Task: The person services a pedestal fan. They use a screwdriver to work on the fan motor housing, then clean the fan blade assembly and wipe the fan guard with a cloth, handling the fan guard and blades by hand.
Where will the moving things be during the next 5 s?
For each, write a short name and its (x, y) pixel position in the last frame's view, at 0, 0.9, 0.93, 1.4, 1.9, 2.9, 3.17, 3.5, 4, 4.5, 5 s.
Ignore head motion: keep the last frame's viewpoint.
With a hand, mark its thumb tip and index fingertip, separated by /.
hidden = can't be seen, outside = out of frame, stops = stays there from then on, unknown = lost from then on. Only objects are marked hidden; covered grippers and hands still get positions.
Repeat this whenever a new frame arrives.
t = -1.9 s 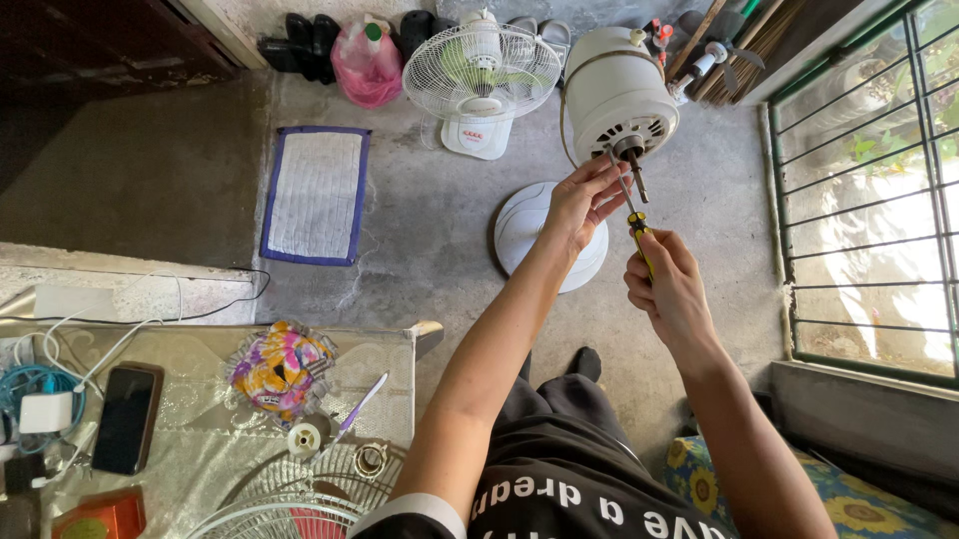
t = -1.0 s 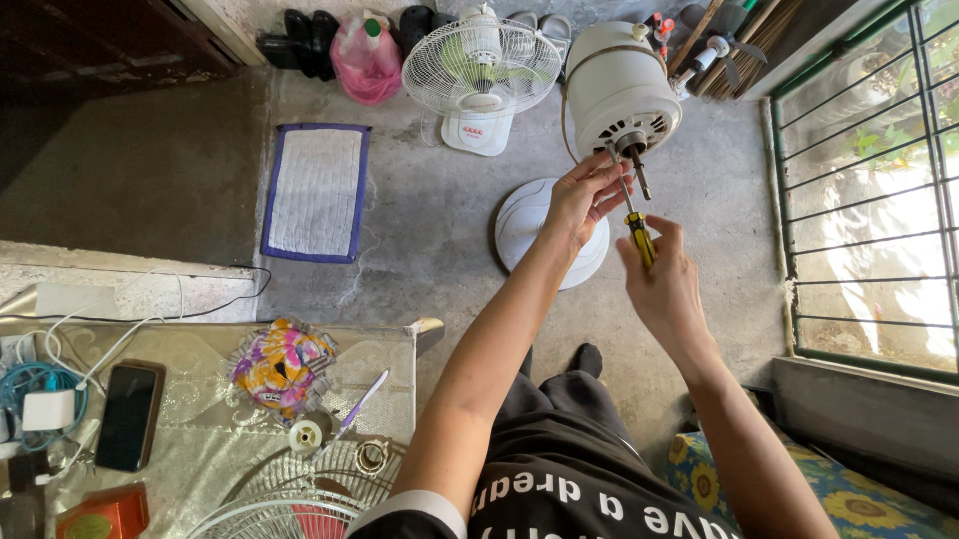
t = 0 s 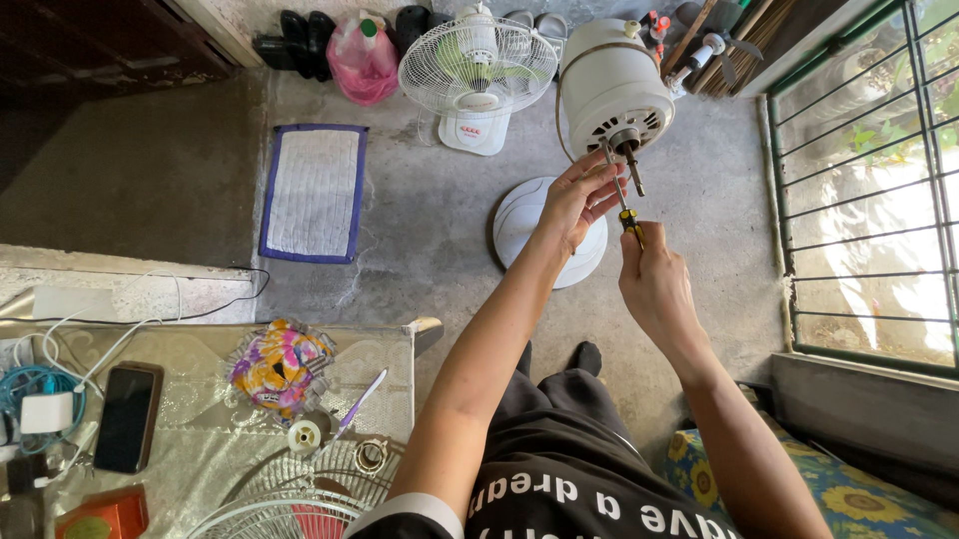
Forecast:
yellow and black screwdriver: (626, 216) (626, 215) (625, 215) (621, 211) (628, 215) (617, 213) (615, 212) (614, 211) (583, 220) (463, 309) (312, 374)
left hand: (611, 170)/(610, 152) (612, 171)/(610, 148) (612, 170)/(609, 148) (609, 167)/(610, 154) (580, 123)/(573, 142) (594, 92)/(584, 110) (594, 91)/(577, 108) (593, 91)/(575, 107) (581, 80)/(559, 104) (440, 220)/(451, 220) (360, 423)/(355, 421)
right hand: (628, 237)/(639, 229) (629, 227)/(619, 232) (629, 227)/(618, 233) (634, 222)/(610, 231) (625, 228)/(634, 232) (623, 224)/(609, 242) (626, 220)/(610, 240) (626, 218)/(610, 237) (607, 216)/(585, 236) (500, 283)/(504, 283) (361, 330)/(350, 316)

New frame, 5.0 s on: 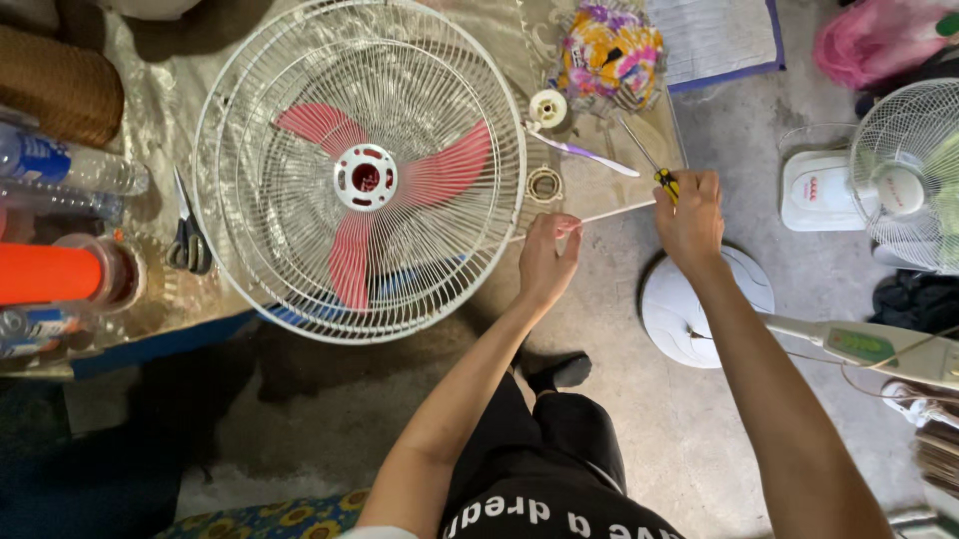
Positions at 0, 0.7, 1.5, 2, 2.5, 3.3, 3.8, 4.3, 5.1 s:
yellow and black screwdriver: (661, 174) (638, 137) stops
purple and white toothbrush: (584, 153) (584, 153) (590, 153) (659, 204) (697, 257) (692, 255) (705, 263) (699, 264) (696, 260)
small metal screw: hidden hidden hidden (605, 190) hidden hidden (657, 193) (653, 188) hidden
left hand: (580, 228)/(575, 220) (580, 210)/(580, 196) (585, 217)/(588, 211) (596, 202)/(600, 189) (646, 207)/(652, 190) (635, 195)/(646, 194) (640, 198)/(651, 189) (638, 190)/(652, 182) (640, 196)/(648, 182)
right hand: (658, 194)/(671, 178) (580, 132)/(581, 125) (595, 171)/(596, 146) (665, 225)/(665, 196) (707, 284)/(710, 254) (716, 286)/(719, 262) (711, 294)/(711, 262) (706, 293)/(706, 263) (716, 290)/(714, 267)

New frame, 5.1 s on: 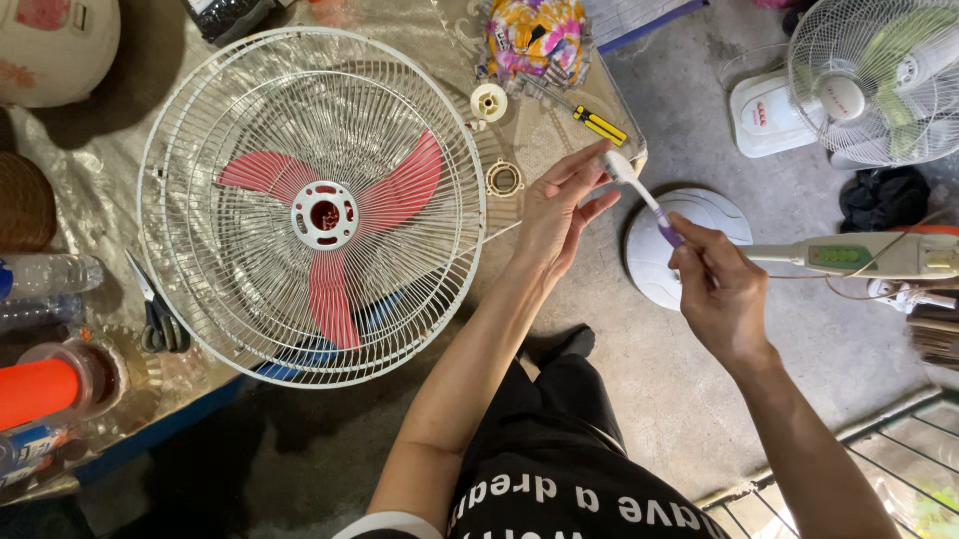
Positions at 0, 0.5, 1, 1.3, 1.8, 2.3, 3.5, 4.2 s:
yellow and black screwdriver: (583, 114) (583, 114) (583, 114) (583, 114) (583, 114) (583, 114) (695, 190) outside
purple and white toothbrush: (665, 223) (665, 228) (682, 222) (681, 233) (698, 213) (682, 190) (541, 162) (541, 162)
small metal screw: hidden hidden (606, 172) (601, 174) (607, 173) (567, 158) (651, 194) (938, 335)
left hand: (598, 170)/(603, 154) (592, 168)/(602, 156) (600, 184)/(581, 149) (599, 179)/(573, 138) (605, 180)/(584, 137) (568, 165)/(564, 135) (646, 208)/(650, 190) (934, 343)/(927, 333)
right hand: (690, 249)/(684, 227) (692, 249)/(687, 222) (699, 246)/(693, 215) (696, 247)/(689, 220) (722, 235)/(712, 217) (696, 209)/(687, 186) (686, 215)/(700, 189) outside

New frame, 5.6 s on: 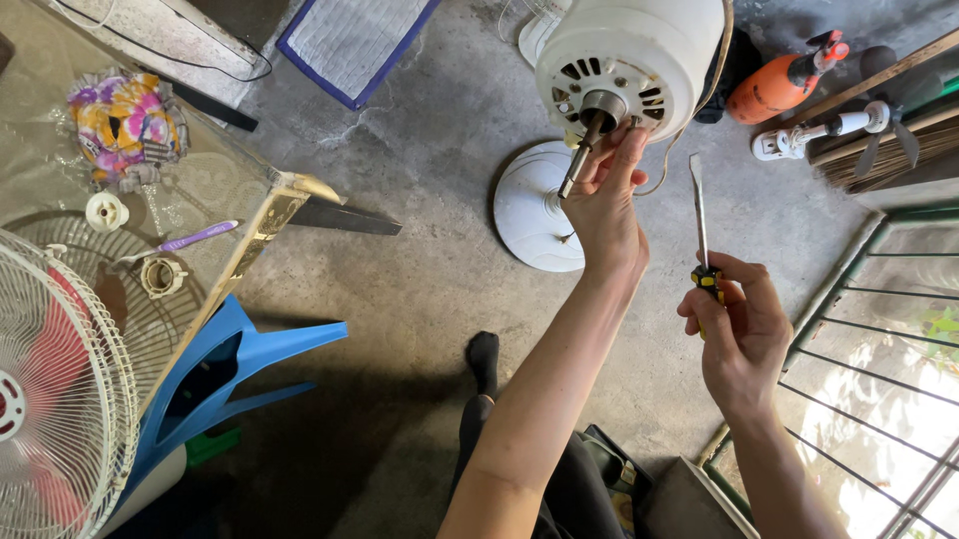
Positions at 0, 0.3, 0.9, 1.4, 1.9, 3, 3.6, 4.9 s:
yellow and black screwdriver: (704, 269) (703, 270) (730, 145) (735, 72) (768, 259) (675, 227) (642, 222) (654, 224)
small metal screw: (635, 123) (635, 124) hidden hidden (686, 123) (682, 137) stops
left hand: (638, 136)/(631, 135) (637, 140)/(632, 136) (643, 140)/(643, 134) (648, 136)/(646, 127) (676, 139)/(682, 130) (638, 143)/(678, 142) (664, 163)/(678, 145) (666, 162)/(684, 143)
right hand: (700, 293)/(706, 262) (699, 295)/(704, 264) (717, 170)/(738, 134) (703, 96)/(737, 72) (742, 295)/(752, 245) (651, 278)/(683, 232) (620, 264)/(653, 233) (650, 273)/(658, 238)

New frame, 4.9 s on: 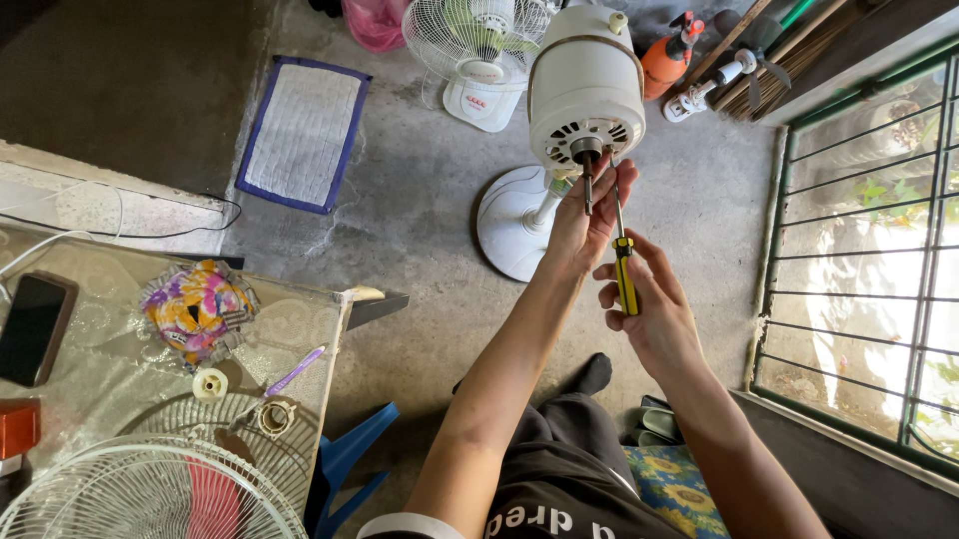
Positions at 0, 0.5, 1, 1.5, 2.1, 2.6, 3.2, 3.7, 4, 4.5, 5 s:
right hand: (632, 264)/(625, 235) (630, 259)/(618, 230) (626, 259)/(627, 225) (640, 250)/(622, 233) (640, 257)/(627, 231) (630, 261)/(641, 227) (650, 247)/(631, 227) (631, 260)/(639, 227) (650, 254)/(636, 229) (619, 260)/(642, 223) (651, 247)/(634, 229)

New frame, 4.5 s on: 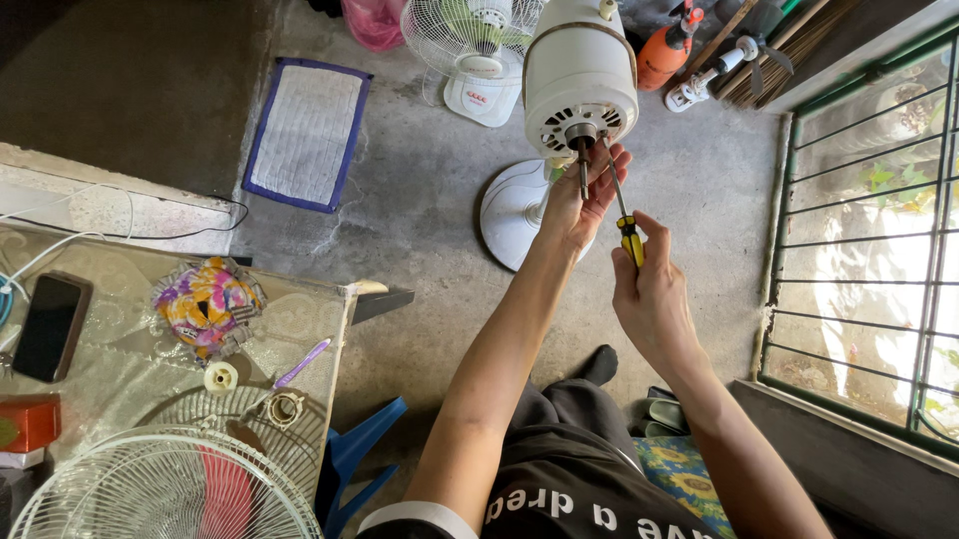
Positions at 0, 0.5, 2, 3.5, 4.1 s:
right hand: (617, 253)/(639, 216) (648, 239)/(631, 222) (633, 246)/(636, 220) (609, 259)/(638, 222) (641, 244)/(628, 221)

